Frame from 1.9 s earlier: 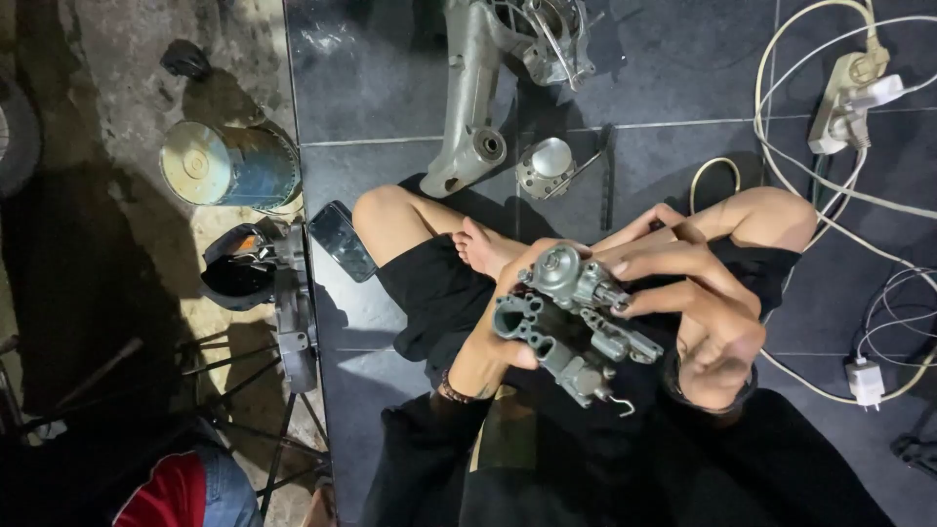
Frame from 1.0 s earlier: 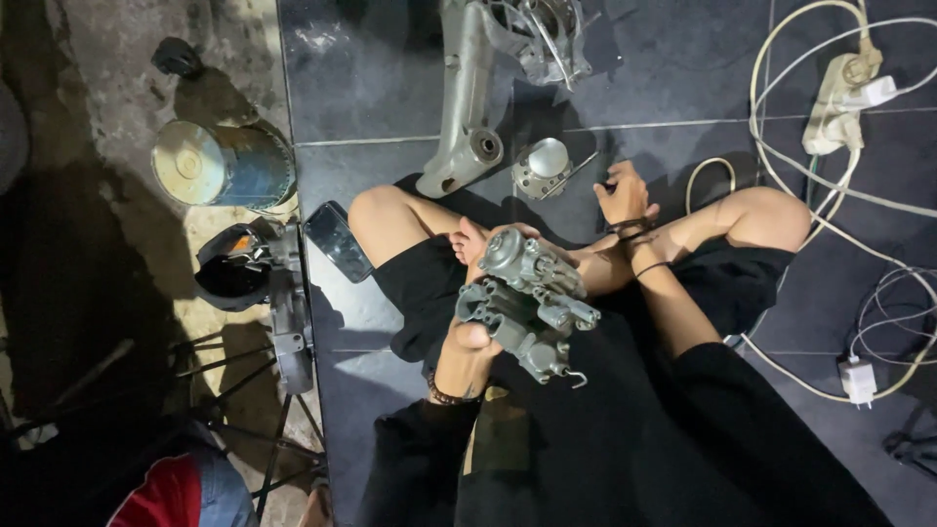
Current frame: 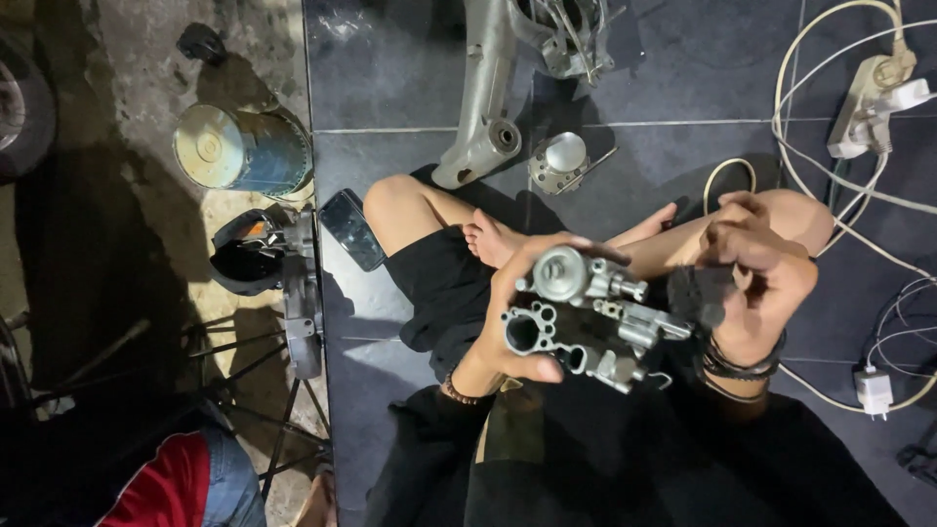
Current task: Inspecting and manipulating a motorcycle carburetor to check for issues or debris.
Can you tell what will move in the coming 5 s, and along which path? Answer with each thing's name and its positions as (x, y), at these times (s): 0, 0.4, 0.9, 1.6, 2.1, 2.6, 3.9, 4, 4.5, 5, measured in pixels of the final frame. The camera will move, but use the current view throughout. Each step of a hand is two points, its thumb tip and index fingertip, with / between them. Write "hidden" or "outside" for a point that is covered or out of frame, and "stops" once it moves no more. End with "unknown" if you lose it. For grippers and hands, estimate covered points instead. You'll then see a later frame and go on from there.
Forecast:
silver metal carburetor: (586, 315) (581, 332) (582, 335) (557, 277) (560, 299) (589, 287) (594, 305) (592, 301) (588, 284) (588, 290)
black cleaning brush: (713, 290) (712, 270) (719, 243) (680, 286) (700, 294) (740, 226) (758, 304) (755, 297) (723, 287) (699, 278)
left hand: (567, 375)/(585, 242) (556, 386)/(588, 262) (543, 379)/(592, 270) (510, 253)/(601, 223) (531, 233)/(601, 227) (531, 238)/(591, 222) (547, 240)/(607, 245) (545, 239)/(614, 246) (532, 238)/(584, 221) (540, 332)/(548, 231)
right hand: (721, 281)/(719, 278) (658, 272)/(718, 268) (669, 241)/(718, 240) (628, 301)/(645, 274) (628, 304)/(665, 282) (645, 241)/(724, 208) (701, 288)/(717, 296) (713, 265)/(731, 284) (675, 247)/(708, 266) (656, 273)/(657, 272)

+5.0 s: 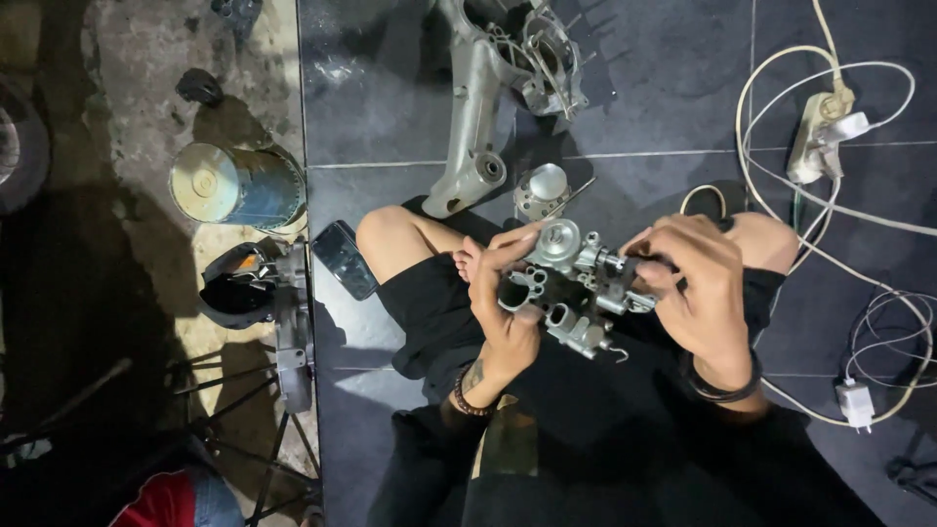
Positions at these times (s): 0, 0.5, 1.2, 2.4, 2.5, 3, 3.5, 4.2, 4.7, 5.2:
silver metal carburetor: (571, 288) (576, 287) (568, 289) (562, 279) (576, 291) (606, 291) (594, 281) (583, 282) (574, 294) (582, 274)
black cleaning brush: (666, 263) (681, 269) (691, 268) (687, 228) (658, 230) (672, 239) (681, 264) (700, 292) (691, 297) (689, 296)
left hand: (528, 326)/(532, 237) (559, 314)/(548, 241) (532, 302)/(538, 241) (519, 251)/(561, 193) (540, 269)/(576, 199) (531, 187)/(591, 205) (540, 271)/(594, 213) (527, 299)/(591, 226) (520, 303)/(583, 231) (543, 278)/(565, 229)
right hand: (631, 266)/(633, 271) (637, 280)/(642, 268) (645, 270)/(664, 269) (671, 256)/(651, 197) (652, 296)/(601, 197) (626, 363)/(612, 255) (575, 331)/(641, 223) (678, 295)/(682, 274) (650, 316)/(660, 289) (647, 288)/(666, 282)

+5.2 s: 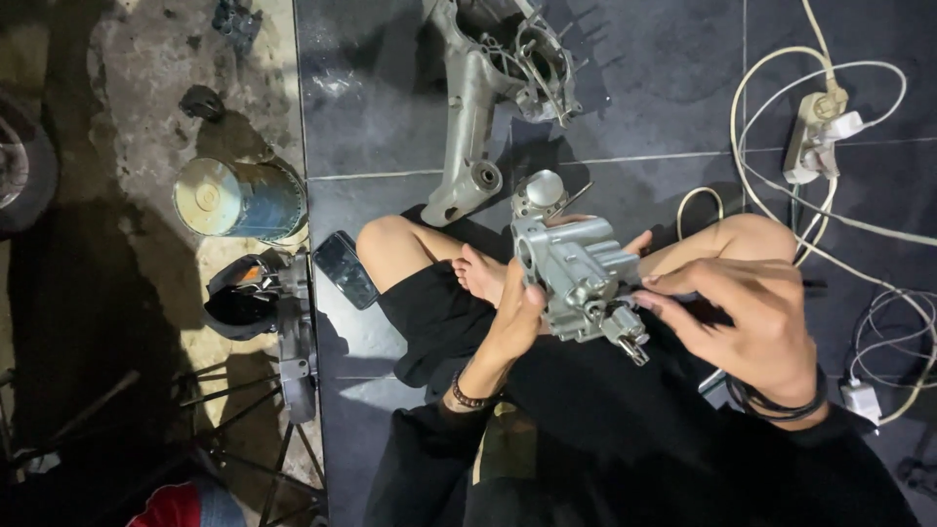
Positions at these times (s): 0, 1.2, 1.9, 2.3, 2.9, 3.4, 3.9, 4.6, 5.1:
silver metal carburetor: (581, 281) (587, 265) (568, 294) (570, 313) (575, 315) (575, 304) (574, 283) (571, 296) (560, 300)
black cleaning brush: (685, 302) (643, 253) (697, 282) (688, 260) (696, 286) (677, 298) (691, 296) (727, 285) (723, 279)
left hand: (543, 285)/(564, 237) (530, 256)/(580, 232) (572, 342)/(575, 223) (592, 373)/(566, 232) (589, 301)/(561, 256) (618, 330)/(560, 247) (604, 326)/(556, 235) (571, 350)/(567, 241) (579, 346)/(528, 262)
right hand: (644, 295)/(662, 288) (652, 252)/(669, 251) (675, 291)/(672, 275) (640, 288)/(662, 258) (653, 290)/(677, 274) (639, 306)/(675, 302) (636, 303)/(663, 284) (657, 301)/(693, 283) (692, 333)/(720, 268)

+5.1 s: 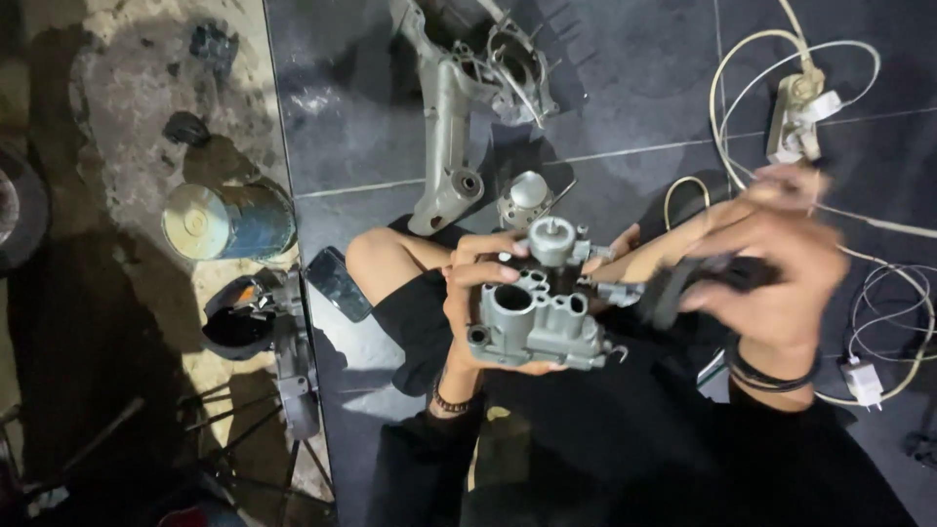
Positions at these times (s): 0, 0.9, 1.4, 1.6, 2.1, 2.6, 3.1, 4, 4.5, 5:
silver metal carburetor: (545, 303) (571, 334) (577, 332) (590, 335) (591, 336) (584, 351) (537, 300) (537, 313) (550, 320) (540, 323)
black cleaning brush: (710, 271) (702, 282) (719, 214) (709, 264) (721, 236) (697, 267) (670, 282) (623, 307) (637, 307) (680, 219)
left hand: (567, 348)/(510, 267) (576, 379)/(558, 316) (571, 358)/(572, 331) (593, 348)/(593, 338) (593, 346)/(590, 338) (576, 356)/(566, 341) (458, 358)/(489, 241) (568, 352)/(536, 297) (593, 351)/(564, 308) (543, 356)/(541, 289)
right hand: (682, 328)/(708, 260) (650, 316)/(676, 273) (671, 238)/(708, 211) (651, 278)/(676, 254) (691, 239)/(721, 229) (599, 340)/(587, 271) (573, 314)/(609, 229) (613, 316)/(621, 289) (619, 302)/(632, 278) (648, 232)/(639, 211)

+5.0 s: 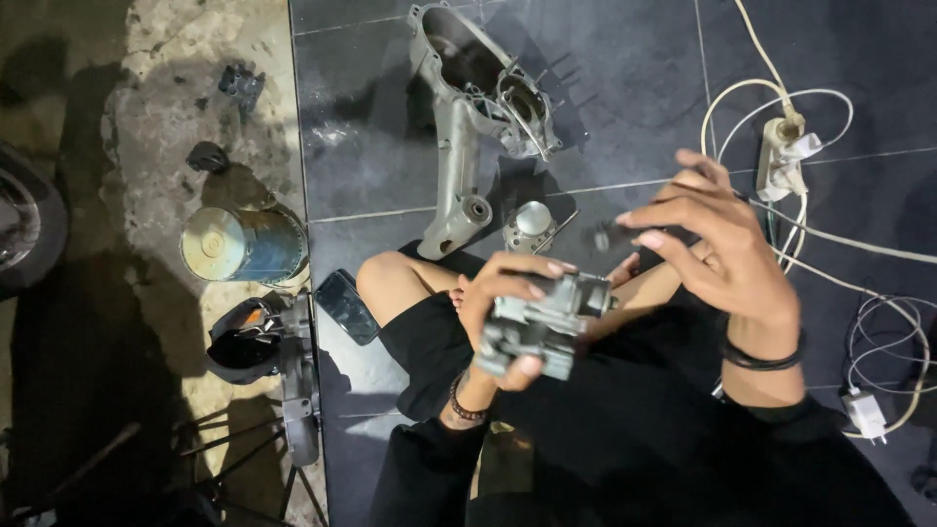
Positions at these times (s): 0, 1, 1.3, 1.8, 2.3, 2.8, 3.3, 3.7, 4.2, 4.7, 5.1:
silver metal carburetor: (539, 324) (522, 316) (511, 325) (509, 311) (539, 288) (534, 302) (535, 305) (533, 305) (535, 304) (526, 298) (534, 299)
black cleaning brush: (666, 230) (655, 228) (650, 236) (676, 256) (676, 266) (651, 330) (641, 298) (643, 293) (630, 281) (626, 280) (623, 246)
left hand: (542, 353)/(540, 293) (523, 343)/(535, 269) (483, 353)/(513, 286) (454, 313)/(498, 273) (476, 243)/(542, 233) (478, 239)/(543, 230) (479, 239)/(540, 229) (479, 236)/(535, 226) (482, 236)/(535, 227) (487, 235)/(538, 227) (496, 235)/(542, 229)
right hand: (638, 244)/(629, 224) (583, 307)/(605, 277) (581, 290)/(610, 254) (628, 298)/(641, 246) (600, 291)/(615, 260) (599, 388)/(602, 320) (593, 352)/(613, 294) (596, 316)/(614, 292) (593, 306)/(604, 278) (604, 304)/(599, 277) (589, 277)/(598, 240)

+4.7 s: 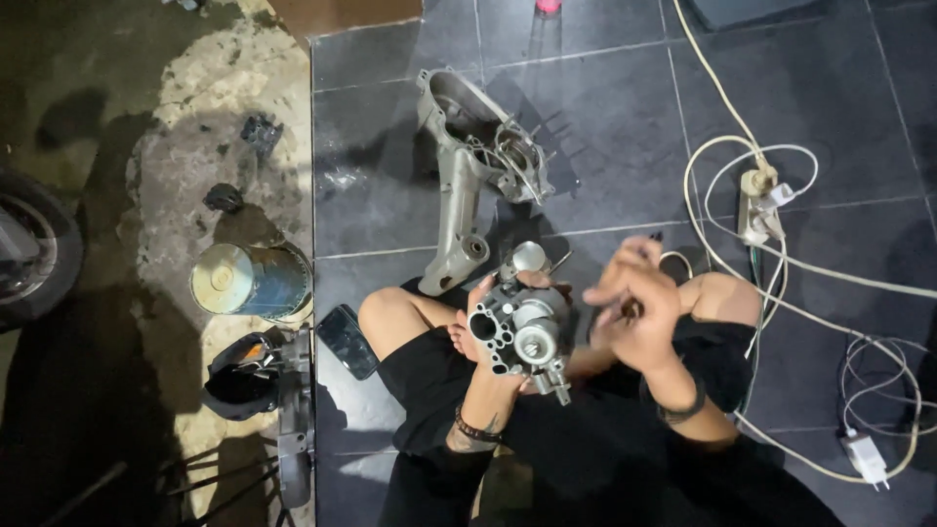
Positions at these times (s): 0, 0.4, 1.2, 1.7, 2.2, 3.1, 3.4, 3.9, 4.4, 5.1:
silver metal carburetor: (520, 329) (527, 332) (547, 308) (603, 313) (613, 303) (554, 319) (568, 338) (533, 312) (535, 316) (525, 341)
black cleaning brush: (612, 305) (609, 273) (600, 298) (597, 326) (595, 334) (610, 355) (612, 351) (622, 296) (615, 325) (610, 332)
left hand: (484, 269)/(531, 264) (492, 270)/(535, 267) (496, 276)/(517, 272) (356, 302)/(358, 307) (369, 354)/(360, 330) (528, 329)/(532, 290) (530, 372)/(524, 296) (499, 317)/(448, 318) (521, 338)/(496, 261) (518, 384)/(526, 294)
right hand: (593, 323)/(588, 304) (579, 298)/(587, 269) (666, 303)/(600, 248) (615, 281)/(585, 268) (626, 284)/(589, 273) (566, 302)/(583, 286) (574, 315)/(586, 293) (650, 280)/(617, 251) (628, 342)/(609, 307) (586, 340)/(601, 337)

